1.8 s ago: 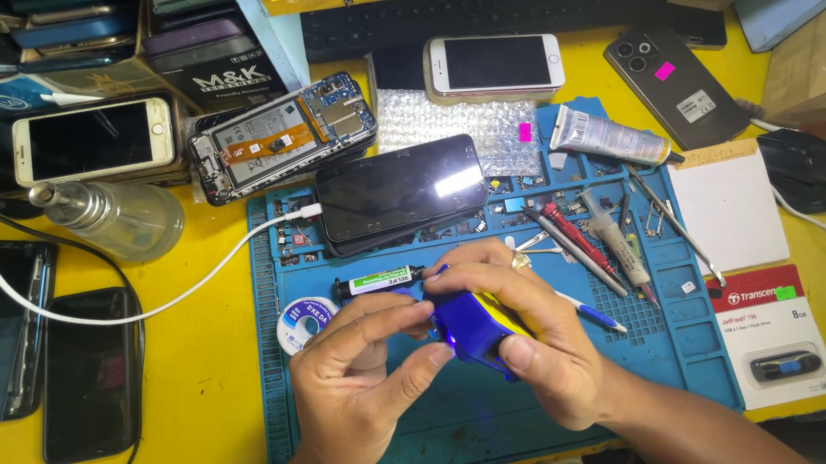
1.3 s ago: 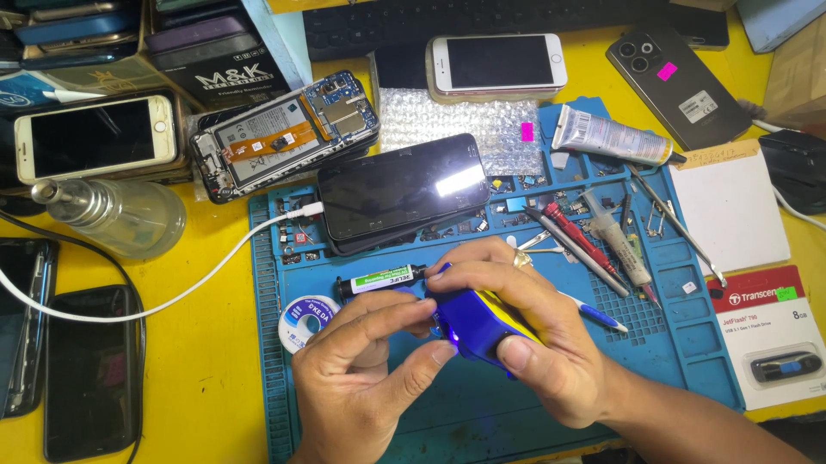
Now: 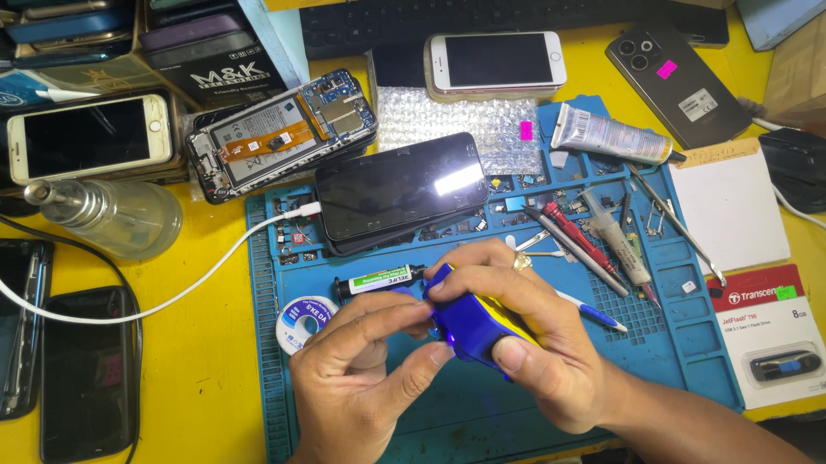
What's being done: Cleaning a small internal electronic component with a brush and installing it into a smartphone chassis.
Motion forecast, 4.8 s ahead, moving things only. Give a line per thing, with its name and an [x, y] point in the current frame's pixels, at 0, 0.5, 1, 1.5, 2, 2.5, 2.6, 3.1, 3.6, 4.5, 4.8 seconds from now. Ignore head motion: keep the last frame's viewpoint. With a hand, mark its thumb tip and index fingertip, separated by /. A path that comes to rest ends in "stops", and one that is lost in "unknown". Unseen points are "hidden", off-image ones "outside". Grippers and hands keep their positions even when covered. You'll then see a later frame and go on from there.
blue and yellow cube UV lamp: [478, 330] [476, 329] [476, 329] [510, 246] [526, 163] stops
small blue circuit board: [435, 329] [434, 329] [435, 328] [436, 337] [414, 348] [402, 367] [406, 367] [406, 366] [408, 353] [396, 358] [403, 334]
left hand: [446, 350]/[427, 312] [446, 351]/[427, 313] [448, 350]/[425, 311] [428, 358]/[412, 314] [413, 365]/[397, 333] [417, 374]/[393, 361] [418, 381]/[399, 360] [416, 373]/[393, 351] [434, 376]/[419, 334] [416, 361]/[412, 336] [280, 349]/[271, 316]
right hand: [505, 348]/[436, 296] [504, 347]/[436, 296] [503, 347]/[436, 296] [534, 271]/[487, 200] [503, 180]/[519, 134] [443, 367]/[451, 340] [446, 369]/[453, 345] [455, 374]/[458, 349] [452, 362]/[449, 335] [445, 353]/[441, 330] [443, 319]/[429, 305]

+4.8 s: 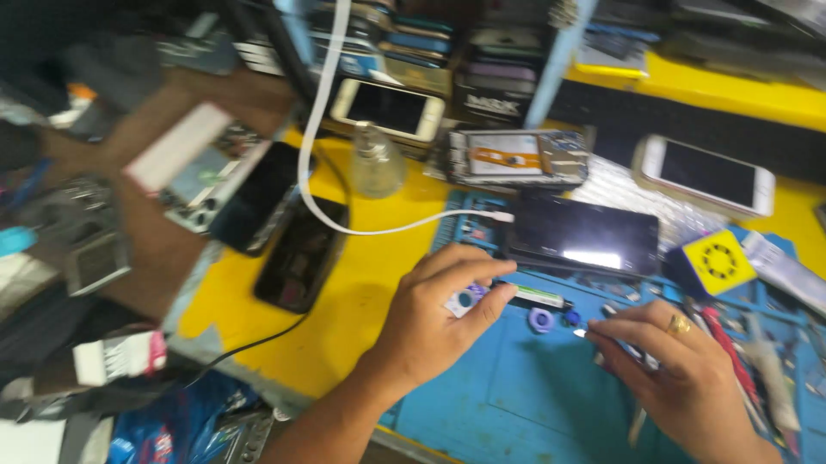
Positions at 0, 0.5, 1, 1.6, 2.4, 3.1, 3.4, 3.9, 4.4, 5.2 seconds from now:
small blue circuit board: [583, 333] [537, 374] [555, 364] [592, 332] [618, 310] [595, 324] [583, 339] [563, 363] stops
white and blue toothbrush: [646, 310] [646, 310] [646, 310] [646, 310] [646, 310] [646, 310] [646, 310] [646, 310] [646, 310] [494, 322]
solder wire spool with blue label: [463, 299] [463, 299] [463, 299] [463, 299] [463, 299] [463, 299] [463, 299] [463, 299] [463, 299] [485, 283]
left hand: [509, 290]/[513, 266] [438, 309]/[419, 317] [516, 195]/[517, 152] [545, 162]/[544, 163] [589, 318]/[611, 307] [610, 338]/[623, 300] [604, 320]/[622, 320] [553, 250]/[563, 220] [516, 287]/[525, 270] [420, 359]/[417, 358]
right hand: [594, 348]/[590, 330] [556, 392]/[552, 387] [577, 386]/[574, 381] [617, 358]/[620, 360] [631, 323]/[633, 275] [617, 330]/[615, 281] [593, 359]/[589, 354] [727, 322]/[735, 336] [705, 379]/[709, 348] [491, 316]/[484, 297]

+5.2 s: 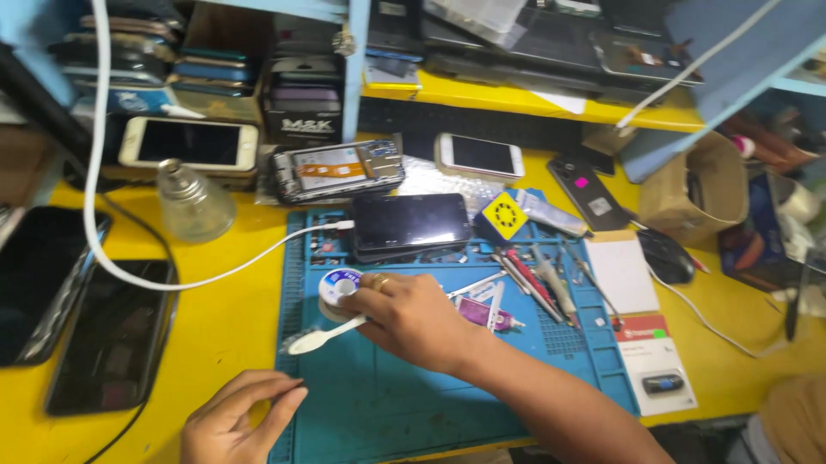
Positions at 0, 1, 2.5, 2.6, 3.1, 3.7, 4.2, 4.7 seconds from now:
white and blue toothbrush: [359, 321] [254, 166] [470, 314] [474, 313] [460, 325] [479, 313] [466, 324] [465, 371]
solder wire spool with blue label: [343, 291] [557, 248] stops
tiny black component: [299, 382] hidden [420, 332] [421, 333] [422, 341] [421, 342] [423, 344] [392, 327]
left hand: [302, 390]/[298, 391] [360, 299]/[366, 292] [415, 335]/[419, 340] [414, 334]/[418, 341] [417, 341]/[419, 349] [416, 341]/[416, 346] [416, 345]/[420, 346] [389, 327]/[387, 327]
right hand: [357, 319]/[345, 303] [283, 187]/[262, 159] [475, 320]/[456, 313] [480, 319]/[460, 313] [465, 327]/[446, 326] [483, 318]/[464, 315] [466, 329]/[448, 329] [507, 369]/[498, 352]

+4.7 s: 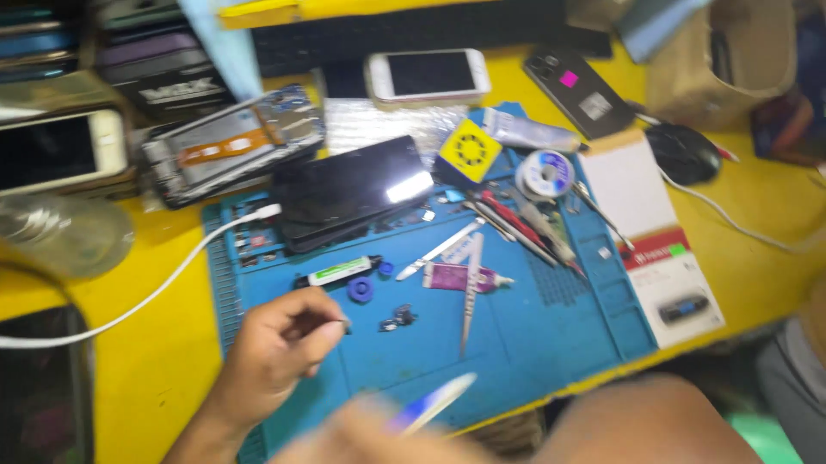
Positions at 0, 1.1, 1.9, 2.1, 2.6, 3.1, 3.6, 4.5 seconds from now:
white and blue toothbrush: [407, 419] [415, 316] [394, 342] [397, 339] [391, 334] [392, 333] [397, 311] [378, 337]
tiny black component: [346, 327] [345, 349] [337, 349] [338, 339] [348, 330] [345, 330] [344, 331] [351, 342]
left hand: [341, 329]/[340, 328] [343, 356]/[342, 351] [335, 358]/[338, 344] [336, 346]/[333, 333] [340, 344]/[351, 324] [342, 346]/[348, 328] [339, 342]/[348, 338] [338, 345]/[354, 342]
right hand: [477, 378]/[461, 362] [445, 310]/[399, 310] [403, 341]/[379, 328] [403, 339]/[379, 327] [407, 330]/[379, 322] [412, 328]/[381, 323] [425, 304]/[385, 313] [400, 339]/[367, 339]

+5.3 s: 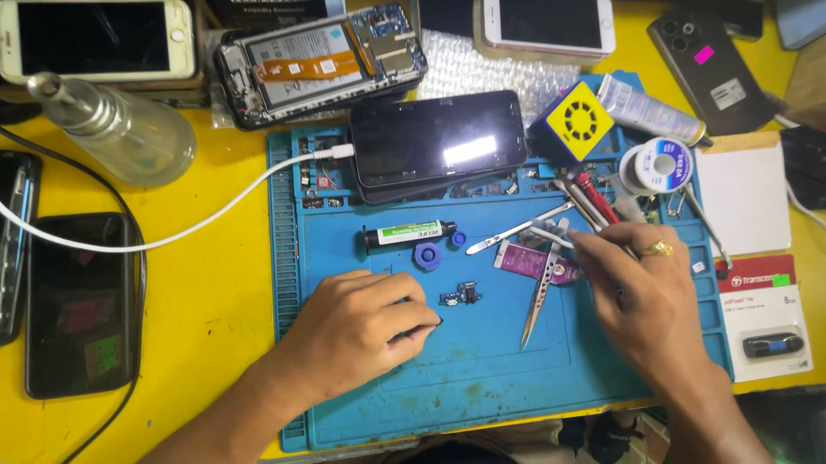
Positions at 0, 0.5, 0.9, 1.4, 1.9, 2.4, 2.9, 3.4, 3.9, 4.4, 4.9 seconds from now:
small blue circuit board: [460, 295] [446, 290] [452, 271] [514, 267] [508, 263] [511, 257] [516, 264] [496, 258] [506, 264] [501, 275] [510, 291]
white and blue toothbrush: [596, 250] [620, 262] stops
tiny black component: [438, 322] [432, 326] [435, 333] hidden hidden hidden hidden hidden [483, 279] [483, 281] [490, 296]
left hand: [430, 323]/[428, 325] [431, 323]/[427, 318] [431, 330]/[429, 330] [464, 267]/[479, 252] [471, 291]/[486, 256] [439, 334]/[491, 267] [443, 347]/[494, 278] [468, 293]/[477, 270] [484, 289]/[475, 276] [484, 289]/[476, 276] [492, 300]/[482, 287]
right hand: [579, 259]/[573, 233] [462, 300]/[451, 275] [478, 288]/[454, 271] [539, 285]/[505, 254] [528, 269]/[490, 273] [530, 272]/[494, 273] [532, 283]/[497, 280] [512, 282]/[500, 245] [506, 288]/[512, 266] [501, 297]/[507, 281] [515, 304]/[517, 295]

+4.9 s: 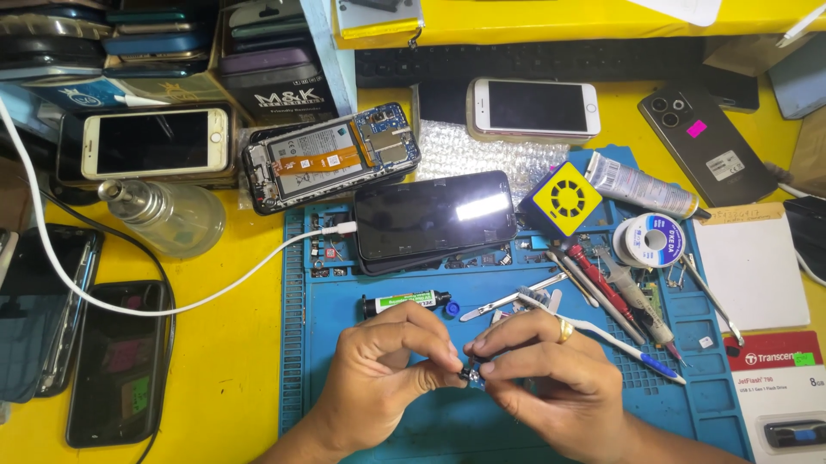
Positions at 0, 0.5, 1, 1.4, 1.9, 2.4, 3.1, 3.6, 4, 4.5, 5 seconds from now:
left hand: [466, 377]/[454, 365] [468, 380]/[456, 371] [468, 381]/[455, 372] [469, 383]/[455, 375] [467, 384]/[455, 380] [467, 385]/[454, 383] [468, 391]/[465, 371] [463, 373]/[465, 359] [454, 362]/[460, 335] [452, 370]/[461, 356] [464, 388]/[466, 367]
right hand: [486, 383]/[486, 375] [486, 380]/[490, 377] [484, 381]/[487, 380] [483, 380]/[487, 377] [485, 384]/[485, 376] [482, 389]/[483, 378] [481, 390]/[482, 376] [487, 379]/[481, 366] [487, 363]/[478, 351] [501, 369]/[485, 354] [497, 379]/[491, 369]

